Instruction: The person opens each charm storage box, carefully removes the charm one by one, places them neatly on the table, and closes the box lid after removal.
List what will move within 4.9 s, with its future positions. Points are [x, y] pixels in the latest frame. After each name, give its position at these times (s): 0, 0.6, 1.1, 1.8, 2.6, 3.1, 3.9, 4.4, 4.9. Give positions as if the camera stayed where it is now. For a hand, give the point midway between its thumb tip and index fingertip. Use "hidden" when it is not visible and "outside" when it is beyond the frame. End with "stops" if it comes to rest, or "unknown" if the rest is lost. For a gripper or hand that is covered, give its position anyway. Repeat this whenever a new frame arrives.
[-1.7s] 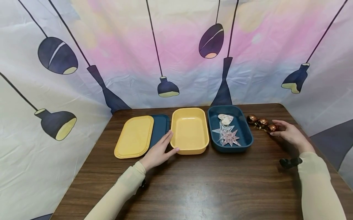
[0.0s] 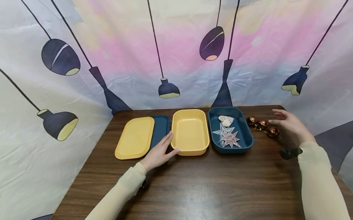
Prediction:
white wooden heart charm: [226, 121] [226, 121] [226, 121] [224, 121] [223, 122] [223, 123] [226, 123] [227, 122] [232, 115]
right hand: [267, 114] [237, 100] [225, 109] [223, 118] [221, 121] [219, 122] [224, 118] [226, 116] [231, 109]

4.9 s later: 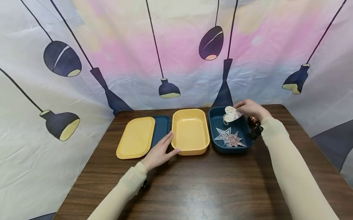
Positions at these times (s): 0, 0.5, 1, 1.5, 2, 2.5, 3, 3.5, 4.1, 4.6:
white wooden heart charm: [232, 114] [251, 108] [268, 115] [272, 127] [268, 136] [265, 137] stops
right hand: [231, 108] [251, 103] [269, 109] [274, 122] [268, 131] [267, 132] [264, 135] stops

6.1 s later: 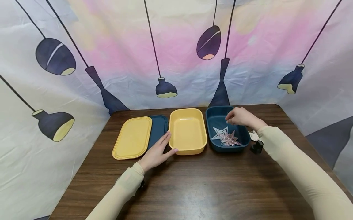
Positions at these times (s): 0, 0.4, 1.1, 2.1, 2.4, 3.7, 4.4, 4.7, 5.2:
pink glitter star charm: [231, 139] [231, 139] [230, 142] [231, 137] [235, 135] [248, 123] [258, 126] [262, 132] [263, 137]
right hand: [223, 121] [217, 134] [217, 142] [219, 133] [225, 129] [252, 106] [264, 108] [264, 115] [274, 125]

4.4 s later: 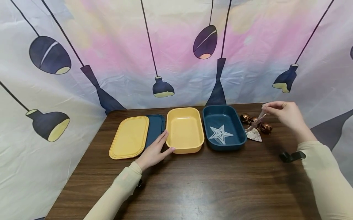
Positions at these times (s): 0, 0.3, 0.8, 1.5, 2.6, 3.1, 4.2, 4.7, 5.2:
pink glitter star charm: [254, 125] [258, 130] [259, 134] stops
right hand: [259, 106] [259, 114] [269, 124] [271, 132] [245, 114] [228, 123] [223, 145] [224, 143] [226, 139]

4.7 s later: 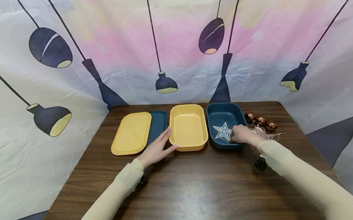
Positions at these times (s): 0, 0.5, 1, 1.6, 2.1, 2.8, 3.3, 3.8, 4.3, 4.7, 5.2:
white five-pointed star charm: [223, 131] [223, 129] [223, 125] [231, 112] [253, 109] [272, 123] [275, 137] stops
right hand: [228, 142] [230, 138] [231, 127] [243, 115] [266, 112] [287, 128] [290, 143] [290, 148] stops

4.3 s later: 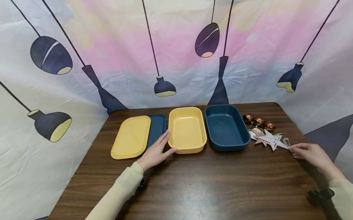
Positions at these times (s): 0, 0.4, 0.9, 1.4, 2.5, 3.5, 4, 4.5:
right hand: [288, 149] [288, 149] [288, 148] [285, 130] [173, 104] [144, 136] [144, 141] [141, 142]

